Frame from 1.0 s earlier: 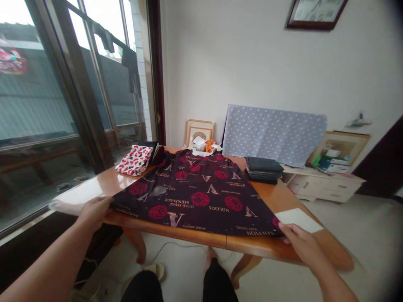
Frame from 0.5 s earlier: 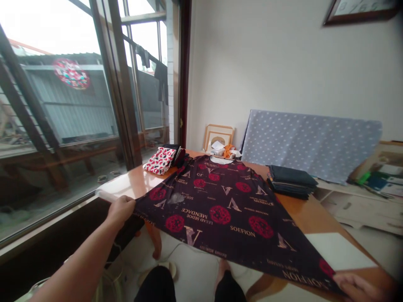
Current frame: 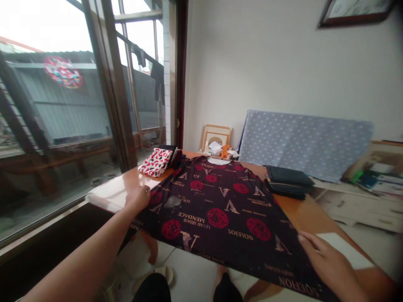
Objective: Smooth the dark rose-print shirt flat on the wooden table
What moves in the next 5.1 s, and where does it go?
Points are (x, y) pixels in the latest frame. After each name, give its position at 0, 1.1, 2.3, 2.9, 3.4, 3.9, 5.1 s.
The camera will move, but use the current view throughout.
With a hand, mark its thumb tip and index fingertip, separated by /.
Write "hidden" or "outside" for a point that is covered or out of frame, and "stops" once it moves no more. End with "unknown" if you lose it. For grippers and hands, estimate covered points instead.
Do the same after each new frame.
dark rose-print shirt: (217, 206) (217, 207) (216, 215) (216, 220) (216, 225) (217, 219) (209, 208)
left hand: (151, 191)/(151, 191) (171, 195)/(168, 187) (136, 225)/(134, 225) unknown
right hand: (296, 236)/(291, 231) (271, 225)/(273, 215) unknown

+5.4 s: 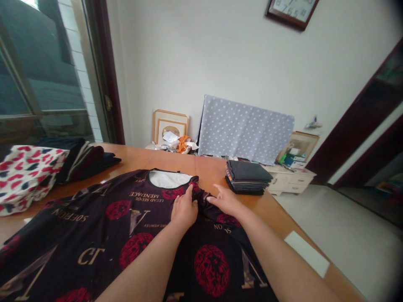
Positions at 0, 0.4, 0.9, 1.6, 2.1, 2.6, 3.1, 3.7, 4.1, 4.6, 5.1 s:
dark rose-print shirt: (146, 256) (147, 259) (147, 256) (148, 255) (147, 255) (149, 257) (163, 253) (173, 228) (173, 228) (179, 242) (184, 243)
left hand: (195, 202)/(192, 186) (201, 202)/(196, 192) (203, 205)/(199, 198) (203, 205)/(200, 198) (202, 204)/(199, 198) (202, 204)/(199, 198) (203, 198)/(200, 196) (221, 178)/(220, 179) (219, 174)/(217, 175) (248, 228)/(238, 218) (248, 195)/(250, 198)
right hand: (211, 198)/(212, 188) (240, 184)/(240, 183) unknown

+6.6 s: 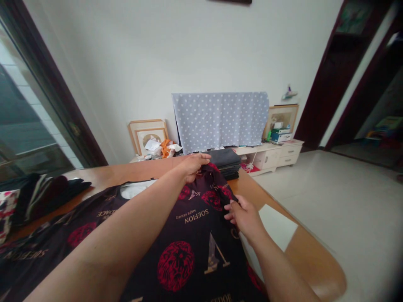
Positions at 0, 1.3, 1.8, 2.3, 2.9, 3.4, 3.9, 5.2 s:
dark rose-print shirt: (132, 256) (133, 255) (128, 268) outside (119, 290) outside outside (117, 296)
left hand: (210, 164)/(211, 159) (198, 194)/(198, 187) (185, 205)/(185, 197) (125, 249)/(129, 236) outside (20, 256)/(28, 259) (26, 250)/(8, 274) outside
right hand: (231, 201)/(227, 198) (227, 224)/(226, 223) (227, 223)/(226, 223) (227, 229)/(226, 227) (151, 224)/(155, 220) (144, 228)/(150, 217) stops

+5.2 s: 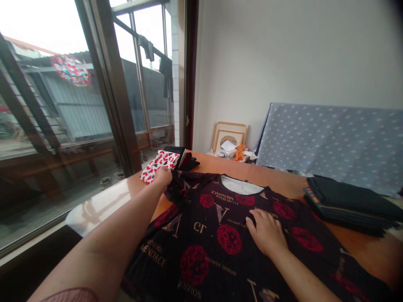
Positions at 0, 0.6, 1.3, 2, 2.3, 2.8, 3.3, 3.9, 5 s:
dark rose-print shirt: (227, 258) (226, 261) (229, 252) (226, 250) (223, 249) (229, 247) (225, 241) (226, 247) (227, 246)
left hand: (172, 172)/(173, 174) (182, 185)/(184, 183) (181, 192)/(182, 190) (179, 192)/(181, 190) (183, 195)/(183, 190) (183, 193)/(185, 190) (175, 191)/(176, 192) (175, 194)/(175, 188) (176, 193)/(178, 188)
right hand: (250, 219)/(250, 212) (250, 220)/(251, 212) (210, 204)/(213, 202) (199, 154)/(200, 156) (203, 175)/(205, 177) (213, 180)/(216, 183) unknown

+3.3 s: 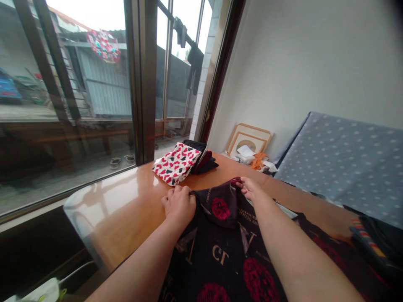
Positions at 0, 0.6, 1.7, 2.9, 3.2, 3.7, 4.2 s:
dark rose-print shirt: (253, 283) (255, 293) (255, 292) (255, 294) (255, 292) (256, 295) (256, 297)
left hand: (192, 194)/(192, 195) (192, 198)/(191, 190) (192, 197)/(195, 190) (189, 193)/(189, 186) (200, 202)/(204, 197) (196, 203)/(196, 203) (192, 186)/(193, 184)

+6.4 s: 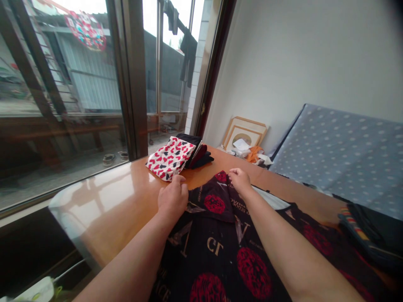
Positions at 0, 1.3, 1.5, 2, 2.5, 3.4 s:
dark rose-print shirt: (247, 277) (247, 278) (248, 279) (251, 293) outside outside
left hand: (183, 185)/(185, 182) (183, 189)/(183, 189) (193, 199)/(193, 198) (193, 199)/(191, 198) (196, 197)/(191, 198) (179, 270)/(182, 247)
right hand: (228, 174)/(227, 174) (217, 183)/(221, 177) (215, 183)/(221, 177) (219, 215)/(223, 201) outside/(264, 287) outside

